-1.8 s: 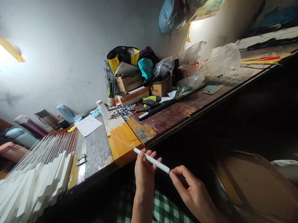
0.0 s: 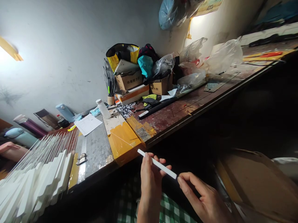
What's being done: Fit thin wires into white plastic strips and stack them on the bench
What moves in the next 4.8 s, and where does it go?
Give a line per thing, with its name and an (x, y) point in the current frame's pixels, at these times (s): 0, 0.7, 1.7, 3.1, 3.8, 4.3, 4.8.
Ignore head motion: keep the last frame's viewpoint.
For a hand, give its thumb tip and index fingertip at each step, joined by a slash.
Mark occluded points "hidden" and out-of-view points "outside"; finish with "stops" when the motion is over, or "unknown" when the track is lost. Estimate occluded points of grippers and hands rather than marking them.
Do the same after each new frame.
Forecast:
white plastic strip with thin wire: (157, 164) (157, 164) (145, 176) (160, 185) (161, 186) (160, 188) (152, 188)
left hand: (147, 153)/(153, 154) (146, 151)/(151, 155) (142, 162)/(151, 164) (161, 188)/(161, 189) (161, 189)/(161, 190) (163, 192)/(162, 191) (152, 190)/(151, 186)
right hand: (180, 180)/(179, 185) (177, 178)/(179, 187) (185, 192)/(175, 185) (170, 160)/(173, 164) (167, 163)/(169, 167) (164, 164)/(170, 171) (165, 170)/(159, 166)

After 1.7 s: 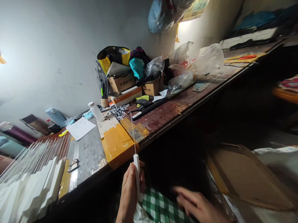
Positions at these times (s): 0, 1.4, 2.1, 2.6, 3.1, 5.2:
white plastic strip with thin wire: (138, 177) (153, 185) (153, 185) (152, 187) (145, 188) (141, 192)
left hand: (134, 163)/(143, 164) (154, 187)/(153, 188) (154, 188)/(154, 190) (155, 191)/(155, 190) (146, 190)/(145, 187) (138, 185)/(143, 183)
right hand: (176, 189)/(167, 183) (161, 159)/(164, 163) (158, 162)/(160, 166) (156, 163)/(161, 169) (157, 169)/(151, 166) (162, 137)/(155, 134)

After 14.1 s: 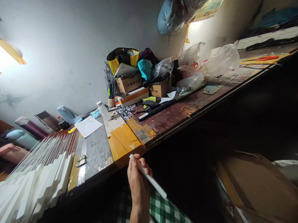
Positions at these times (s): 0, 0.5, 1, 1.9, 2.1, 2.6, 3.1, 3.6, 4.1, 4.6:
white plastic strip with thin wire: (148, 177) (135, 178) (154, 185) (151, 187) (152, 187) (152, 188) (152, 190) (134, 192) (121, 199) (119, 206)
left hand: (133, 156)/(139, 157) (132, 156)/(141, 157) (154, 188)/(156, 192) (154, 192)/(154, 188) (156, 192)/(155, 188) (151, 190)/(155, 190) (152, 196)/(152, 188) (134, 181)/(135, 177) (120, 181)/(128, 184) (119, 185)/(127, 190)

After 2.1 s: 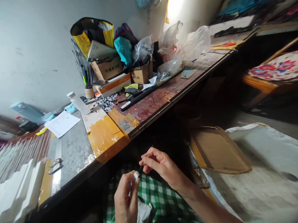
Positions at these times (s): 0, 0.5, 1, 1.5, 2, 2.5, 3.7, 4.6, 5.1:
white plastic strip with thin wire: (136, 177) (135, 177) (136, 179) (118, 185) (105, 196) (102, 204) (74, 212) outside (68, 212)
left hand: (139, 180)/(139, 176) (135, 179)/(139, 177) (136, 184)/(136, 177) (117, 175)/(119, 169) (102, 179)/(112, 178) (100, 183)/(111, 184) (71, 198)/(75, 195) (52, 197)/(59, 199) (72, 212)/(72, 207)
right hand: (143, 157)/(144, 162) (144, 157)/(141, 159) (142, 161)/(145, 165) (134, 127)/(129, 127) (125, 129)/(120, 131) (123, 171)/(115, 177) (111, 145)/(103, 146) (59, 185)/(50, 191) (79, 193)/(67, 197)

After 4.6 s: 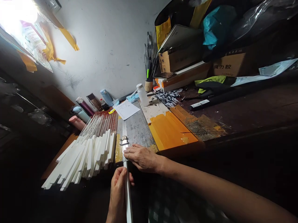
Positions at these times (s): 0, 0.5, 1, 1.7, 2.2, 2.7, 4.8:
white plastic strip with thin wire: (127, 189) (139, 187) (159, 215) outside outside outside hidden
white cloth: outside outside outside outside outside (202, 211) outside
left hand: (126, 166)/(128, 170) (141, 189)/(138, 184) outside/(164, 211) outside unknown
right hand: (130, 160)/(124, 160) (150, 178)/(140, 174) outside (204, 221)/outside outside (214, 208)/(208, 202) (84, 166)/(94, 173)

